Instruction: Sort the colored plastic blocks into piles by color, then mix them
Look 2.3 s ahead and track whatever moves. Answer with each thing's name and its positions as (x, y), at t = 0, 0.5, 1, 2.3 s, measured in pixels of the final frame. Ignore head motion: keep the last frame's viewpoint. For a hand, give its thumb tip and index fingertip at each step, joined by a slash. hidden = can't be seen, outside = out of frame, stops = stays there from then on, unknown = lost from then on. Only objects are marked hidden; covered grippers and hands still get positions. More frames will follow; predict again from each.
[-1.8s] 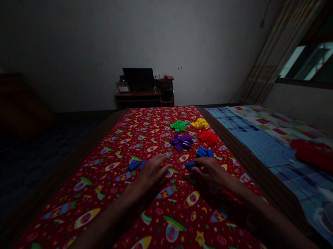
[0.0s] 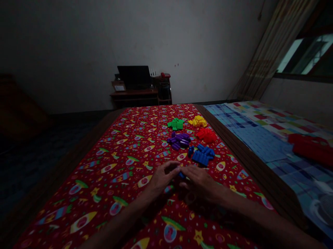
left hand: (179, 168)/(179, 164) (187, 163)/(190, 152) (195, 162)/(196, 149) (98, 155)/(97, 150)
right hand: (183, 181)/(176, 171) (202, 150)/(200, 147) unknown

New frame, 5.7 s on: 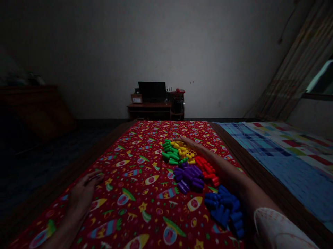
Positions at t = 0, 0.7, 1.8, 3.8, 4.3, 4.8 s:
pile of blue plastic blocks: (225, 209) (225, 209) (216, 214) (151, 189) (143, 178) (141, 178)
pile of purple plastic blocks: (189, 177) (191, 177) (179, 192) (142, 208) (141, 210) (134, 214)
pile of green plastic blocks: (170, 153) (163, 159) (163, 159) (125, 154) (125, 156) (129, 155)
pile of yellow plastic blocks: (185, 153) (169, 167) (169, 167) (117, 197) (124, 201) (119, 199)
pile of red plastic blocks: (207, 171) (210, 168) (178, 174) (124, 175) (126, 185) (127, 176)
left hand: (101, 176)/(101, 174) (103, 177)/(107, 171) unknown
right hand: (180, 134)/(171, 141) (226, 150)/(215, 151) (228, 233)/(223, 190) (127, 155)/(125, 157) (140, 173)/(142, 162) unknown

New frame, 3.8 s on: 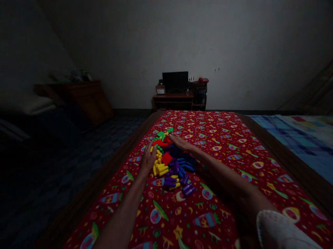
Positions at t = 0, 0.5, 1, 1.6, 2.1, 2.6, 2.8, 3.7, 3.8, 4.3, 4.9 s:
pile of blue plastic blocks: (185, 163) (178, 155) (180, 153) (181, 146) (177, 152) (176, 159) (177, 161) (177, 167) (177, 167) (180, 165) (180, 165)
pile of purple plastic blocks: (177, 176) (177, 177) (177, 176) (169, 161) (167, 157) (168, 164) (170, 165) (174, 171) (173, 172) (173, 168) (173, 168)
pile of green plastic blocks: (163, 135) (164, 136) (170, 135) (165, 136) (165, 136) (167, 134) (172, 136) (171, 140) stops
pile of yellow plastic blocks: (160, 165) (165, 168) (167, 164) (165, 153) (161, 158) (160, 161) (161, 161) (162, 165) (161, 164) (160, 162) (160, 162)
pile of red plastic blocks: (164, 150) (166, 157) (168, 151) (170, 143) (170, 153) (168, 153) (169, 154) (169, 164) (169, 161) (169, 156) (169, 156)
left hand: (155, 146)/(156, 141) (158, 143)/(162, 141) (165, 129)/(172, 125) (181, 193)/(187, 178) (152, 143)/(155, 137) (164, 127)/(165, 130) (171, 127)/(174, 132) (178, 135)/(177, 137) (172, 137)/(173, 137) (152, 139)/(159, 137) (138, 144)/(145, 143)
right hand: (170, 135)/(164, 137) (179, 149)/(177, 142) unknown

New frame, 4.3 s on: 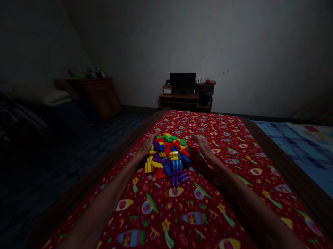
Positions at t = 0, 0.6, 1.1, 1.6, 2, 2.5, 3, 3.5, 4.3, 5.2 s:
pile of blue plastic blocks: (176, 164) (176, 164) (176, 164) (179, 163) (195, 165) (190, 172) (208, 170) (208, 171) (208, 175) (210, 187)
pile of purple plastic blocks: (169, 166) (169, 166) (168, 164) (174, 171) (184, 181) (183, 172) (202, 160) (200, 161) (199, 164) (200, 174)
pile of green plastic blocks: (171, 140) (171, 140) (171, 140) (177, 135) (180, 137) (180, 136) (180, 136) (180, 136) (187, 144) (197, 145)
pile of yellow plastic blocks: (158, 159) (158, 159) (157, 158) (167, 155) (180, 161) (180, 156) (192, 155) (189, 153) (193, 159) (192, 161)
pile of red plastic blocks: (168, 154) (168, 154) (167, 153) (177, 149) (185, 144) (184, 144) (185, 144) (182, 146) (186, 159) (185, 156)
left hand: (153, 136)/(160, 135) (139, 139)/(146, 140) (153, 143)/(156, 140) (176, 144)/(176, 139) (205, 158)/(205, 144) (175, 205)/(178, 165) (199, 173)/(199, 147) (170, 130)/(172, 131) (204, 132)/(206, 134) (174, 184)/(173, 150)
right hand: (197, 135)/(188, 138) (243, 159)/(243, 153) (241, 161)/(239, 154) stops

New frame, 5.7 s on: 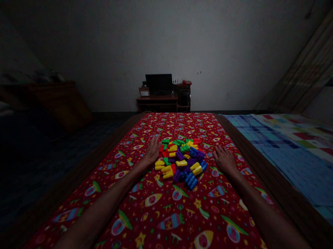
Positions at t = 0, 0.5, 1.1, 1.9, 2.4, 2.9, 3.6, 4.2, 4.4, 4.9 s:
red plastic block: hidden hidden (192, 145) (221, 134) (216, 137) stops
red plastic block: hidden hidden hidden (198, 161) (197, 158) (202, 150) (208, 139) (223, 138) stops
left hand: (161, 143)/(159, 136) (154, 139)/(159, 137) (156, 139)/(164, 142) (158, 140)/(163, 144) (158, 141)/(163, 144) (158, 140)/(163, 145) (159, 142)/(163, 146) (165, 146)/(167, 146) stops
right hand: (214, 154)/(214, 148) (202, 137)/(198, 136) (196, 141)/(193, 143) (220, 130)/(222, 131) (199, 157)/(197, 158) (207, 136)/(206, 137) (210, 136)/(207, 137) (228, 137)/(226, 136) (220, 132)/(216, 131) (175, 145)/(176, 147)

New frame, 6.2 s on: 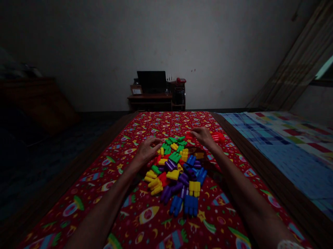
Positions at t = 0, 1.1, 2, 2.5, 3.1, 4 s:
red plastic block: (157, 158) (171, 141) hidden hidden hidden hidden
red plastic block: hidden hidden hidden (168, 147) (217, 140) hidden
left hand: (163, 145)/(162, 144) (168, 145)/(167, 144) (168, 159)/(171, 154) (169, 143)/(167, 145) (159, 168)/(159, 167) (165, 179)/(164, 180)
right hand: (191, 133)/(189, 135) (171, 144)/(168, 138) (197, 130)/(194, 128) (169, 151)/(167, 149) (219, 142)/(218, 141) (181, 162)/(180, 159)

